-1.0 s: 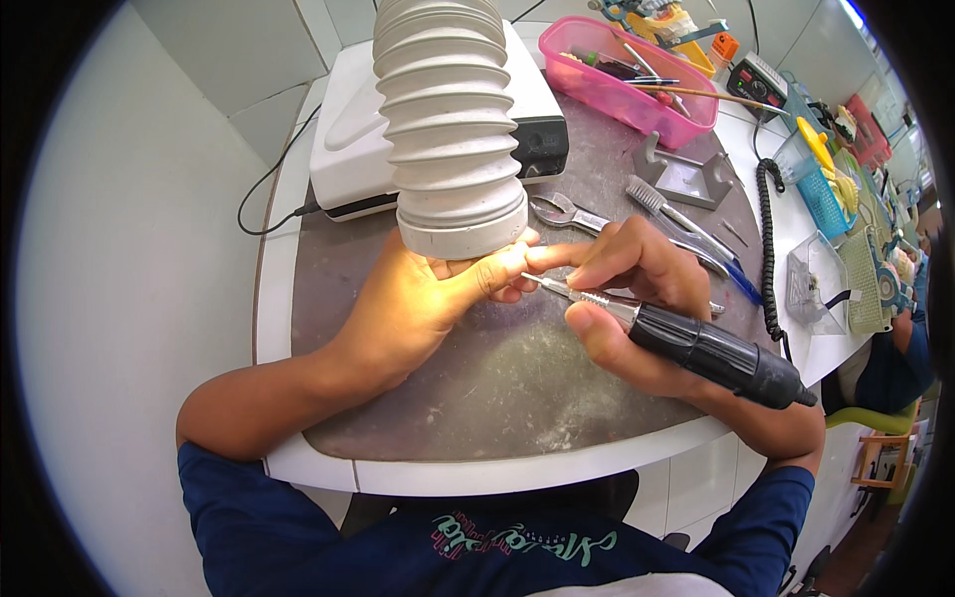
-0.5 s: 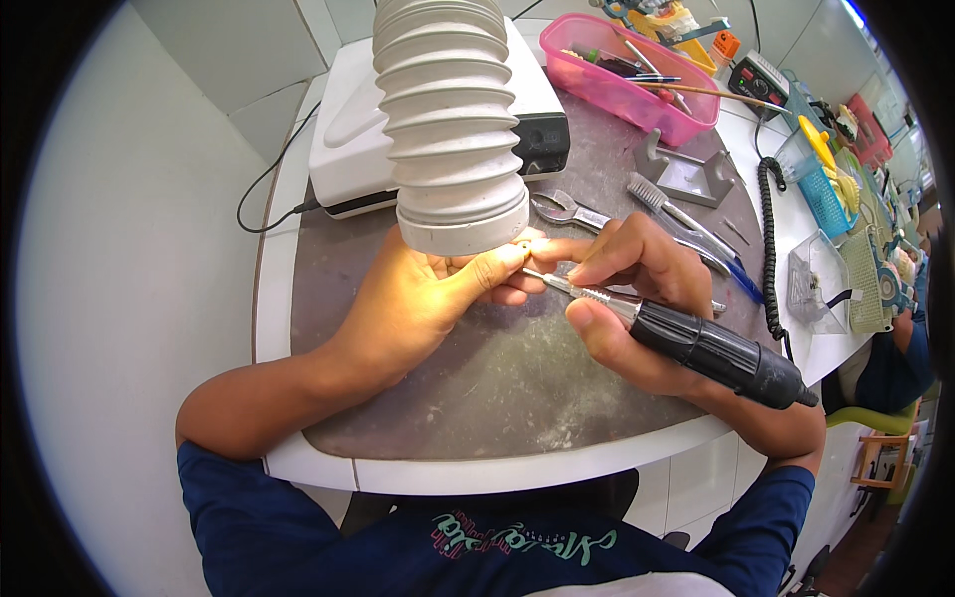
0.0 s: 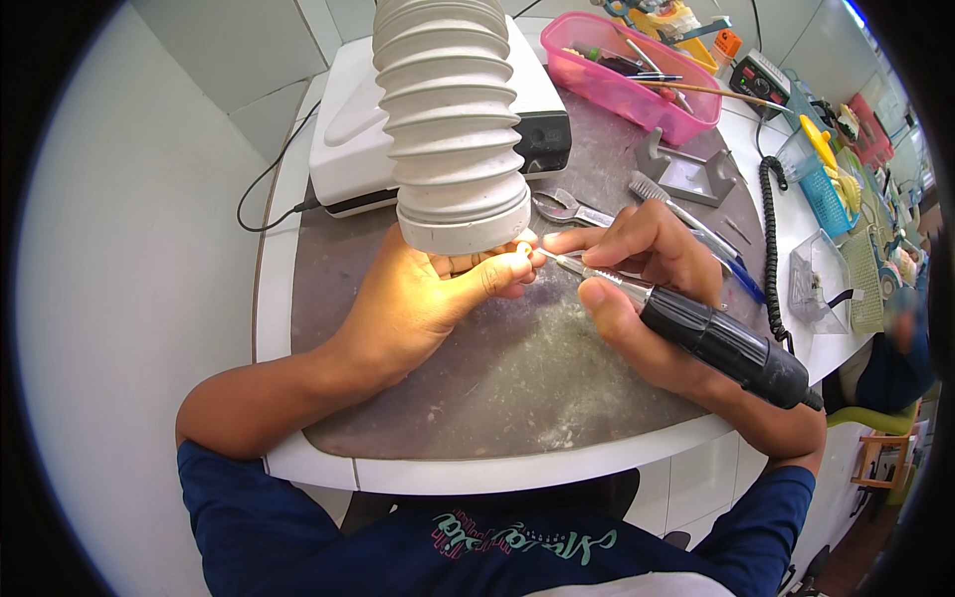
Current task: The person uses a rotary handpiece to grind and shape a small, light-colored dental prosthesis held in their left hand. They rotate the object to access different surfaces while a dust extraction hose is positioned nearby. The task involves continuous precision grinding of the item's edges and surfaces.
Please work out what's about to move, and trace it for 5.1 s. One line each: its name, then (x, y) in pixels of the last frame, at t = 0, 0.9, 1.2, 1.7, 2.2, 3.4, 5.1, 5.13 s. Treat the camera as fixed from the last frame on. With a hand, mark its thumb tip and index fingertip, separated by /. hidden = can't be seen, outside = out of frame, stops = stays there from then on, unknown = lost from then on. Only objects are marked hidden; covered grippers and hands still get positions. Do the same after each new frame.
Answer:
black rotary handpiece: (694, 330) (683, 332) (684, 332) (673, 332) (654, 334) (647, 328) (651, 318) (652, 319)
small light-colored dental prosthesis: (524, 249) (527, 255) (528, 255) (514, 254) (496, 254) stops
left hand: (523, 261)/(530, 238) (525, 264)/(529, 245) (522, 263)/(527, 247) (513, 262)/(516, 250) (494, 262)/(498, 244) (485, 255)/(490, 240) (490, 267)/(488, 237) (490, 267)/(488, 237)
right hand: (589, 286)/(600, 260) (569, 295)/(587, 268) (570, 297)/(587, 270) (562, 293)/(575, 269) (557, 300)/(569, 267) (562, 304)/(575, 271) stops

